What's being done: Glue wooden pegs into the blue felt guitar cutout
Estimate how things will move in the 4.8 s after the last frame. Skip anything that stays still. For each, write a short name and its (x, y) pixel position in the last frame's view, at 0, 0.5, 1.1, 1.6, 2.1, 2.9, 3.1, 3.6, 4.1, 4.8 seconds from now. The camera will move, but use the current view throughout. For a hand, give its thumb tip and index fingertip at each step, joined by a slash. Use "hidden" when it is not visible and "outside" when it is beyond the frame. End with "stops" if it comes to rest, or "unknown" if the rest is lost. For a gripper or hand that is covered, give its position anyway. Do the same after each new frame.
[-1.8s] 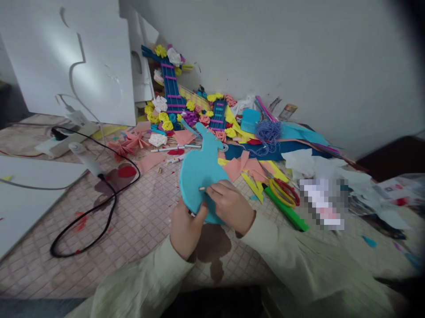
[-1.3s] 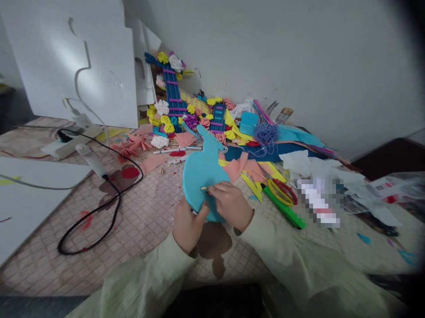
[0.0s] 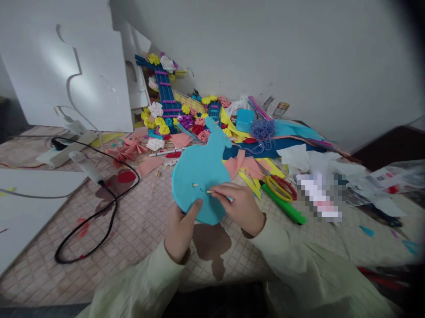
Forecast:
blue felt guitar cutout: (201, 176) (204, 175) (203, 174) (201, 174) (201, 174) (201, 177) (202, 178) (198, 179) (201, 179) (202, 186)
small wooden peg: (210, 192) (206, 191) (205, 189) hidden hidden hidden hidden hidden hidden (199, 198)
left hand: (201, 199)/(201, 192) (202, 199)/(202, 200) (201, 200)/(200, 205) (199, 202)/(197, 212) (199, 203)/(199, 206) (199, 202)/(197, 207) (200, 204)/(199, 210) (195, 204)/(196, 207) (197, 203)/(196, 209) (187, 199)/(189, 194)
right hand: (213, 194)/(208, 193) (210, 193)/(206, 195) (208, 195)/(206, 198) (207, 199)/(205, 203) (207, 198)/(206, 203) (210, 198)/(209, 199) (210, 201)/(208, 202) (201, 196)/(204, 202) (204, 198)/(205, 200) (213, 181)/(216, 180)

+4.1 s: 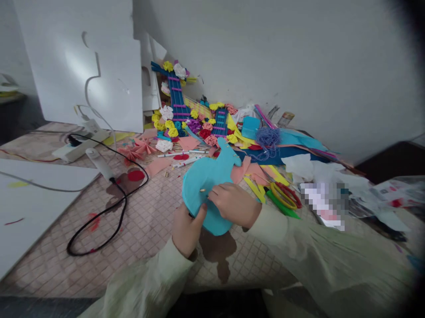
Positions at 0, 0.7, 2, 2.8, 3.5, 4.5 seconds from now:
left hand: (206, 204)/(204, 211) (196, 200)/(197, 196) (177, 227)/(173, 251) (167, 177)/(166, 170) (169, 173)/(167, 171) (265, 298)/(261, 247)
right hand: (212, 200)/(212, 202) (222, 184)/(224, 183) (231, 173)/(230, 174) (240, 177)/(239, 179) (242, 176)/(240, 178) (273, 224)/(266, 224)

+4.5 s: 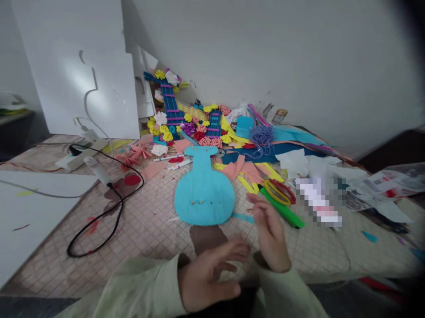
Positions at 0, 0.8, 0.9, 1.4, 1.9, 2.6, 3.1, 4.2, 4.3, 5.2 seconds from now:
blue felt guitar cutout: (204, 189) (193, 181) (192, 181) (191, 183) (192, 181) (194, 180) (194, 181) (193, 178) stops
small wooden peg: hidden (224, 202) (223, 203) (220, 195) (200, 198) (203, 195) (201, 200) hidden hidden hidden
left hand: (247, 291)/(248, 243) (198, 206)/(197, 200) (197, 199)/(197, 192) (195, 206)/(189, 196) (196, 208)/(197, 200) (198, 207)/(199, 200) (197, 207)/(198, 201) (199, 209)/(198, 221) stops
right hand: (256, 220)/(251, 220) (236, 199)/(232, 202) (235, 199)/(230, 203) (223, 198)/(221, 196) (205, 200)/(201, 200) (210, 198)/(205, 198) (206, 202)/(202, 201) (203, 208)/(205, 212) (202, 206)/(204, 211) (206, 204)/(205, 208)

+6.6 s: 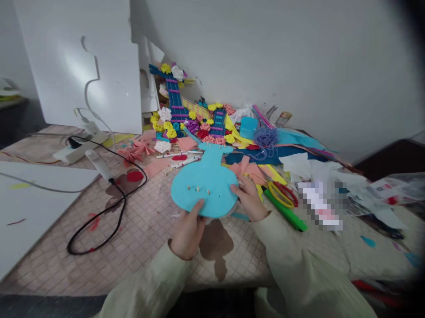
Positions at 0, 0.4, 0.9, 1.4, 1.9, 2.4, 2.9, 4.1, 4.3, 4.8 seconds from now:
blue felt guitar cutout: (206, 181) (214, 186) (202, 183) (202, 183) (198, 186) (184, 183) (183, 184) (186, 181) (187, 178) (188, 177)
small wooden peg: hidden hidden hidden (211, 194) (229, 196) (220, 205) hidden (210, 199) stops
left hand: (204, 199)/(197, 187) (200, 248)/(195, 265) (167, 174)/(166, 175) (212, 199)/(211, 194) (209, 225)/(213, 220) (201, 206)/(192, 199) (200, 204)/(190, 193) (202, 209)/(191, 197) (206, 210)/(194, 197) (206, 212)/(197, 197)
right hand: (230, 185)/(230, 175) (241, 187)/(242, 175) (237, 177)/(239, 166) (216, 201)/(209, 196) (235, 196)/(230, 198) (225, 207)/(219, 206) (206, 198)/(200, 199) (215, 199)/(210, 197) (214, 202)/(210, 203) (214, 202)/(209, 205)

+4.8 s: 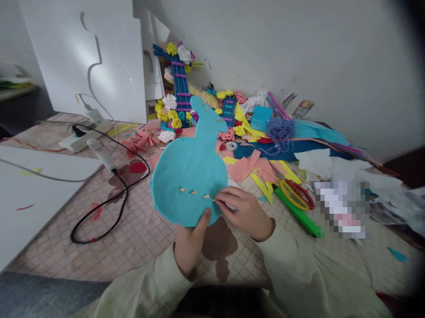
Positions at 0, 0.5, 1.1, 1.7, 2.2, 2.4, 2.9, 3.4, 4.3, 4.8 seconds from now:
blue felt guitar cutout: (191, 171) (193, 173) (191, 176) (191, 178) (192, 177) (193, 177) (194, 177) (213, 184) (218, 187) (218, 187)
small wooden peg: (215, 200) hidden hidden (211, 202) (211, 202) (212, 203) (232, 197) stops
left hand: (210, 211)/(200, 193) (209, 210)/(203, 200) (208, 212)/(203, 201) (204, 208)/(193, 192) (203, 209)/(193, 194) (203, 208)/(194, 193) (198, 205)/(186, 190) (208, 211)/(203, 192) (220, 235)/(238, 235) (214, 212)/(223, 199)
right hand: (219, 201)/(213, 203) (218, 202)/(212, 206) (214, 203)/(207, 207) (211, 199)/(209, 206) (211, 200)/(209, 208) (212, 201)/(209, 207) (228, 195)/(225, 196) (244, 194)/(233, 189) (220, 280)/(216, 240) (309, 241)/(284, 215)

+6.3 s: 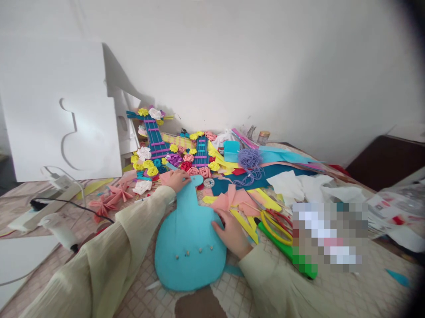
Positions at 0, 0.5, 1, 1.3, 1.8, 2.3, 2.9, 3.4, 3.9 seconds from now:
blue felt guitar cutout: (190, 238) (189, 238) (190, 238) (189, 238) (190, 238) (198, 236) (202, 198) (184, 308) (187, 305)
left hand: (190, 179)/(190, 174) (180, 181)/(180, 176) (173, 177)/(172, 171) (178, 181)/(178, 176) (174, 178)/(174, 174) (155, 171)/(160, 172) (111, 228)/(86, 222) unknown
right hand: (215, 222)/(213, 211) (215, 222)/(213, 210) (215, 222)/(213, 210) (215, 224)/(213, 211) (215, 223)/(214, 211) (229, 237)/(228, 218) (297, 212)/(303, 187) unknown

